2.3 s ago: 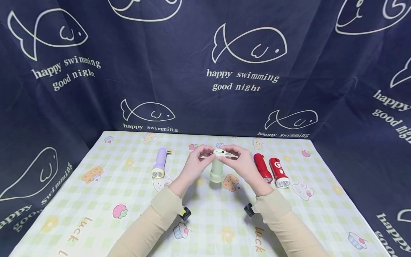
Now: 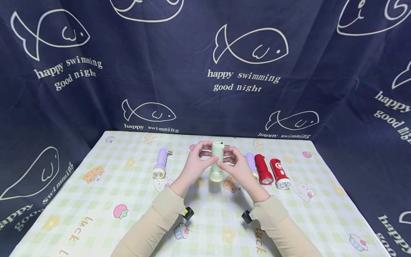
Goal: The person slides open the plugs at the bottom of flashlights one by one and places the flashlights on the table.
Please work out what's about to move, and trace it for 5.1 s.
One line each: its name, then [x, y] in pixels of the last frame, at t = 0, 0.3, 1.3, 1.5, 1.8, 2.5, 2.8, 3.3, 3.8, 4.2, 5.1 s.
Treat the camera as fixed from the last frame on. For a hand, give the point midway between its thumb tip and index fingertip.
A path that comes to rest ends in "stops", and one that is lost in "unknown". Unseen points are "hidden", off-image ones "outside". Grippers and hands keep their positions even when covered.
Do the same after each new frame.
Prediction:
green flashlight: [217, 161] [217, 161] [218, 155] [217, 155] [216, 155] [208, 151] [204, 150] [198, 153] [189, 154] [185, 155] [182, 159]
left hand: [220, 151] [219, 150] [219, 162] [219, 163] [218, 162] [210, 158] [206, 157] [199, 160] [191, 159] [186, 159] [184, 162]
right hand: [223, 157] [223, 156] [225, 152] [225, 152] [224, 152] [218, 156] [213, 158] [206, 161] [197, 160] [193, 161] [189, 165]

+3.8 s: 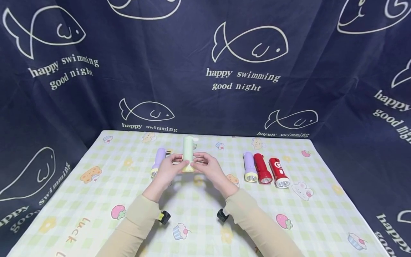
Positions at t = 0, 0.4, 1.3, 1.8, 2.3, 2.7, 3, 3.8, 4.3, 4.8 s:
green flashlight: [187, 154] [184, 155] [181, 159] [180, 160] [179, 161] [179, 161] [179, 161] [178, 162] stops
left hand: [189, 159] [185, 159] [182, 162] [182, 167] [181, 168] [182, 168] [183, 164] [205, 149] [219, 145] [232, 150]
right hand: [196, 160] [191, 161] [188, 164] [186, 167] [187, 168] [188, 168] [191, 166] [215, 153] [233, 148] [245, 152]

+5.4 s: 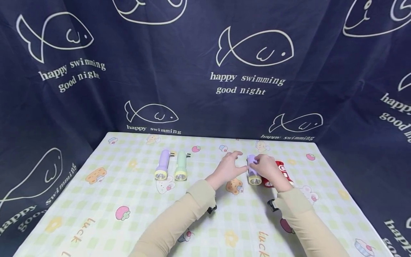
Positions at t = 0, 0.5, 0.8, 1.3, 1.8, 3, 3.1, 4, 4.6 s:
purple flashlight: [253, 170] [253, 170] [253, 170] [251, 169] [251, 170] [246, 165] [246, 165] [239, 159] [237, 159]
left hand: [249, 160] [254, 165] [254, 169] [256, 174] [255, 174] [249, 170] [248, 170] [242, 167] [239, 166]
right hand: [257, 162] [258, 166] [259, 167] [259, 166] [259, 168] [254, 159] [253, 159] [247, 155] [245, 155]

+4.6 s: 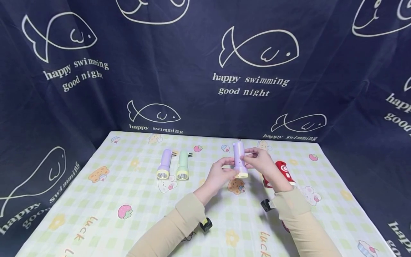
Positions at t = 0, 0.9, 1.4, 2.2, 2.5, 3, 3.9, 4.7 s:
purple flashlight: [240, 159] [234, 164] [233, 165] [232, 170] [231, 169] [228, 168] [225, 167] [225, 166]
left hand: [241, 166] [235, 158] [234, 157] [235, 161] [233, 161] [231, 159] [230, 156] [229, 155]
right hand: [247, 155] [241, 160] [240, 160] [240, 156] [238, 156] [236, 156] stops

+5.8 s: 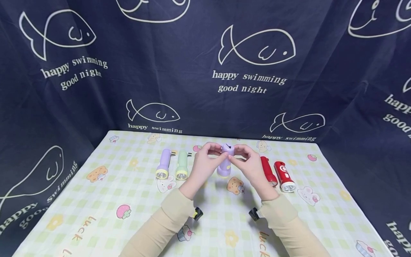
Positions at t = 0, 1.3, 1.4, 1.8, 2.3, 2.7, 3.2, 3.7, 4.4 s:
right hand: [235, 153] [233, 154] [233, 154] [232, 155] [229, 159] stops

